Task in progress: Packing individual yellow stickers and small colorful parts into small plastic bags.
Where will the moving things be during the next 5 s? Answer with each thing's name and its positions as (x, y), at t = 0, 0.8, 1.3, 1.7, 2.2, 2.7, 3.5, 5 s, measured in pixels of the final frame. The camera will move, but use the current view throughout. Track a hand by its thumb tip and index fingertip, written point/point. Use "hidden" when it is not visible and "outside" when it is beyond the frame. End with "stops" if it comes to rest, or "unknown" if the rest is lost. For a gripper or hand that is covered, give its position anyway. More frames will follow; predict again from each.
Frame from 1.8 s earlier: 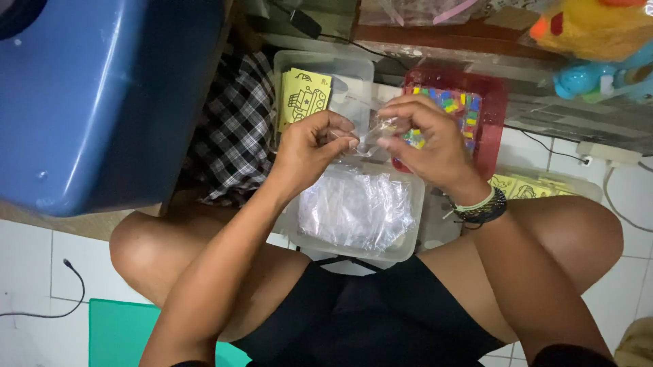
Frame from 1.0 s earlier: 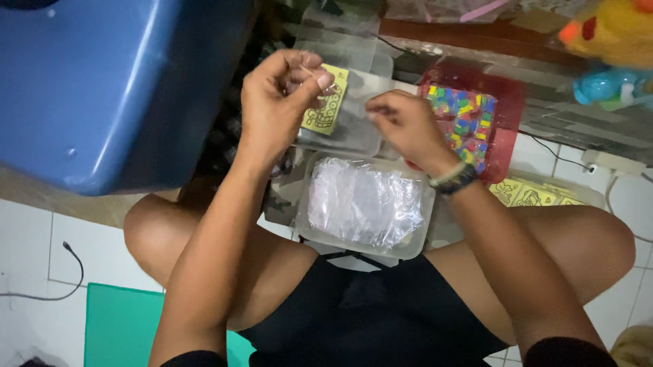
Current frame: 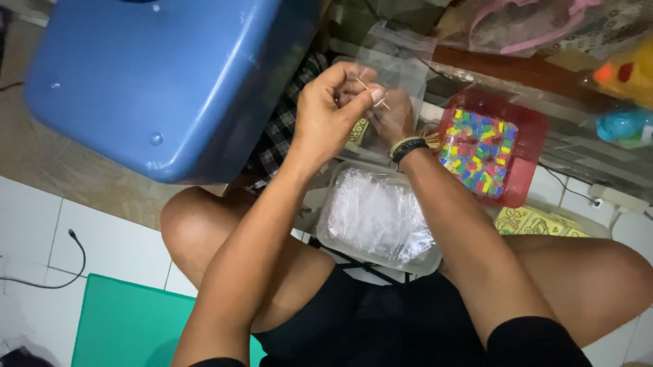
yellow tank sticker card: (358, 128) hidden hidden (431, 122) (557, 103) (497, 125) (484, 136) (424, 165)
small clear plastic bag: (393, 73) (389, 71) (395, 71) (392, 73) (428, 135) (424, 165) (419, 167) (427, 159)
wooden toothpick: (373, 94) (369, 90) (374, 89) (375, 91) (410, 136) (419, 146) hidden hidden
left hand: (376, 95)/(373, 78) (375, 93)/(370, 74) (378, 93)/(371, 75) (380, 96)/(377, 81) (412, 140)/(414, 126) (425, 153)/(429, 134) (420, 158)/(426, 143) (425, 151)/(426, 132)
right hand: (370, 99)/(363, 94) (352, 129)/(353, 114) (361, 121)/(359, 103) (455, 131)/(453, 120) (586, 109)/(609, 106) (527, 118)/(532, 108) (508, 117)/(508, 110) (448, 157)/(447, 149)

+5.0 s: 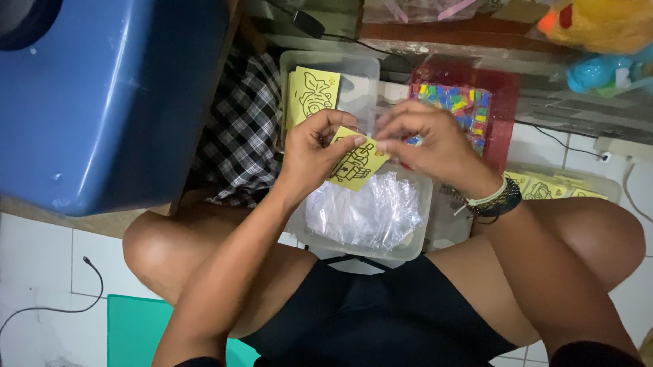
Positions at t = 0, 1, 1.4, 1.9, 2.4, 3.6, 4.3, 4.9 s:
yellow tank sticker card: (356, 159) (341, 121) (339, 123) (337, 122) (347, 129) (364, 144) (337, 118) (362, 142)
small clear plastic bag: (362, 151) (344, 106) (341, 107) (339, 106) (351, 114) (371, 135) (336, 102) (363, 129)
strip of small colorful packets: hidden hidden hidden (461, 109) (458, 81) (376, 131) (350, 123) (353, 158)
left hand: (361, 143)/(357, 124) (329, 114)/(327, 102) (334, 116)/(327, 103) (334, 113)/(325, 101) (339, 125)/(334, 114) (355, 142)/(354, 132) (333, 110)/(325, 98) (345, 114)/(353, 123)
right hand: (381, 146)/(378, 138) (445, 111)/(445, 105) (441, 142)/(446, 115) (463, 120)/(462, 119) (482, 91)/(485, 83) (386, 121)/(380, 113) (389, 122)/(386, 105) (381, 101)/(378, 118)

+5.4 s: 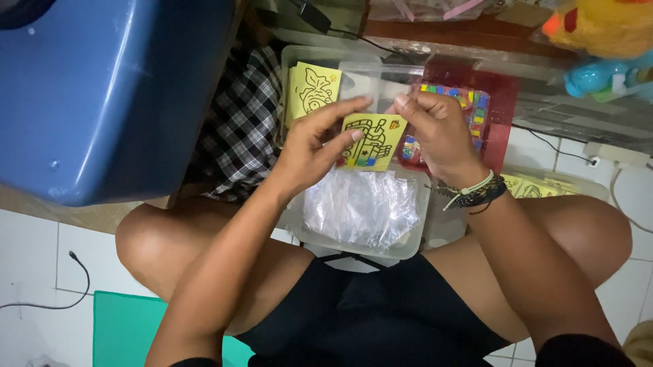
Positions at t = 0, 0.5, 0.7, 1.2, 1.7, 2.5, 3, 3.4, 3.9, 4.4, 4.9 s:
yellow tank sticker card: (370, 141) (360, 134) (362, 135) (368, 131) (439, 99) (520, 236) (505, 241) (513, 222) hidden hidden hidden
small clear plastic bag: (372, 127) (360, 130) (362, 133) (368, 131) (439, 99) (520, 236) (505, 241) (513, 222) hidden hidden hidden
strip of small colorful packets: (357, 161) (347, 151) (348, 154) (360, 156) (431, 131) (503, 247) hidden hidden hidden hidden hidden
small clear plastic bag: hidden hidden hidden hidden hidden hidden hidden hidden (350, 185) (354, 164) (347, 105)
left hand: (363, 134)/(368, 100) (345, 120)/(351, 103) (342, 117)/(343, 111) (342, 119)/(343, 112) (352, 129)/(354, 118) (330, 191)/(340, 168) (335, 194)/(347, 174) (330, 194)/(336, 176) (340, 192)/(342, 190) (328, 162)/(330, 148) (349, 107)/(348, 90)
right hand: (401, 97)/(389, 109) (384, 122)/(380, 103) (382, 125)/(386, 115) (391, 121)/(398, 116) (466, 92)/(468, 87) (531, 237)/(533, 237) (503, 235)/(509, 231) (486, 215)/(488, 209) outside (374, 154)/(370, 149) (372, 128)/(372, 128)

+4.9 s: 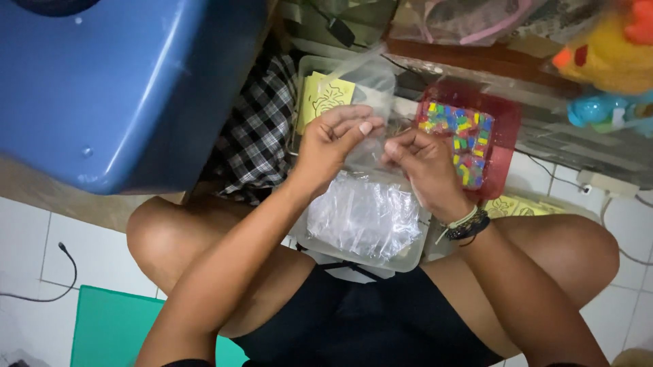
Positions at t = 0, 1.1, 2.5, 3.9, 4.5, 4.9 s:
yellow fish sticker card: (328, 99) (328, 99) (328, 99) (435, 125) (389, 161) (374, 162)
small clear plastic bag: (365, 122) (388, 142) (327, 70) (393, 158) (394, 157) (385, 151)
left hand: (368, 125)/(368, 108) (378, 165)/(378, 154) (313, 96)/(311, 86) (383, 168)/(388, 159) (384, 169)/(382, 165) (384, 156)/(386, 145)
right hand: (387, 146)/(387, 145) (408, 139)/(424, 106) (337, 112)/(328, 95) (479, 110)/(492, 105) (406, 135)/(409, 133) (406, 155)/(403, 137)

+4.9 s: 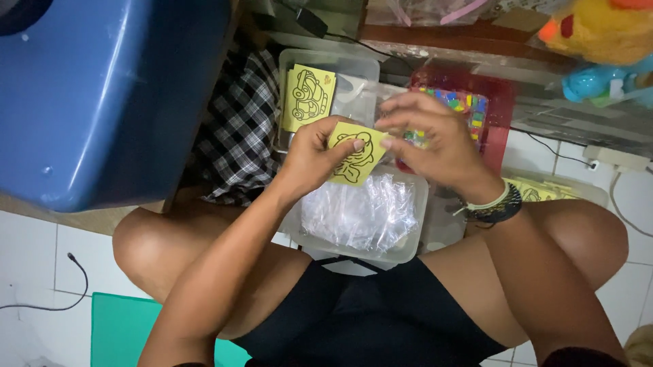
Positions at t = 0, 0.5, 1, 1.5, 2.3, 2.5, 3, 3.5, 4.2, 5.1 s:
yellow fish sticker card: (354, 153) (366, 145) (336, 117) (333, 121) (349, 130) (362, 138) (363, 145) (360, 137) (330, 112) (341, 118)
small clear plastic bag: (360, 141) (371, 131) (340, 102) (337, 106) (354, 118) (370, 129) (370, 136) (365, 127) (333, 94) (344, 101)
strip of small colorful packets: hidden hidden hidden hidden (462, 106) (451, 101) (405, 119) (374, 149) (354, 125) (362, 132)
left hand: (361, 146)/(362, 135) (360, 147)/(361, 134) (332, 118)/(326, 112) (329, 120)/(324, 116) (342, 131)/(339, 126) (352, 141)/(351, 132) (356, 148)/(359, 138) (357, 139)/(354, 127) (329, 111)/(322, 108) (340, 119)/(333, 118)
right hand: (381, 144)/(377, 125) (403, 119)/(399, 116) (446, 140)/(444, 130) (444, 143)/(443, 138) (474, 108)/(487, 97) (449, 102)/(460, 90) (408, 116)/(412, 109) (452, 78)/(445, 66) (406, 142)/(396, 136) (392, 125)/(401, 126)

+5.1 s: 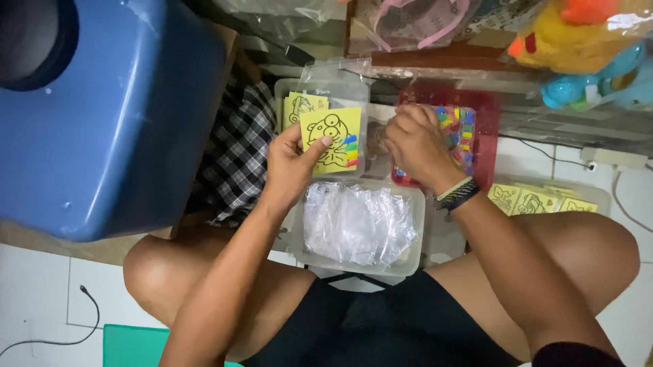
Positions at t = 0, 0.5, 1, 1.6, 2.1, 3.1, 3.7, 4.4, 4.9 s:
yellow fish sticker card: (331, 140) (331, 142) (349, 152) (361, 163) (351, 154) (349, 158) (352, 160) (344, 141) (429, 129)
small clear plastic bag: (333, 123) (333, 126) (357, 141) (366, 152) (355, 141) (353, 144) (352, 159) (344, 141) (429, 129)
strip of small colorful packets: (352, 150) (350, 152) (360, 160) (371, 175) (366, 164) (366, 169) (373, 166) (369, 154) hidden
wooden toothpick: hidden (383, 135) (421, 107) (378, 138) hidden hidden hidden hidden hidden
left hand: (330, 140)/(323, 140) (330, 142)/(324, 139) (343, 156)/(343, 146) (355, 166)/(356, 158) (347, 155)/(347, 148) (337, 148)/(339, 120) (332, 143)/(329, 140) (326, 143)/(322, 134) (328, 160)/(321, 169)
right hand: (382, 140)/(391, 140) (386, 135)/(390, 137) (441, 96)/(446, 93) (379, 131)/(383, 128) (383, 128)/(394, 86) (379, 138)/(415, 67) (367, 137)/(372, 137) (368, 134)/(375, 126) (444, 116)/(452, 116)

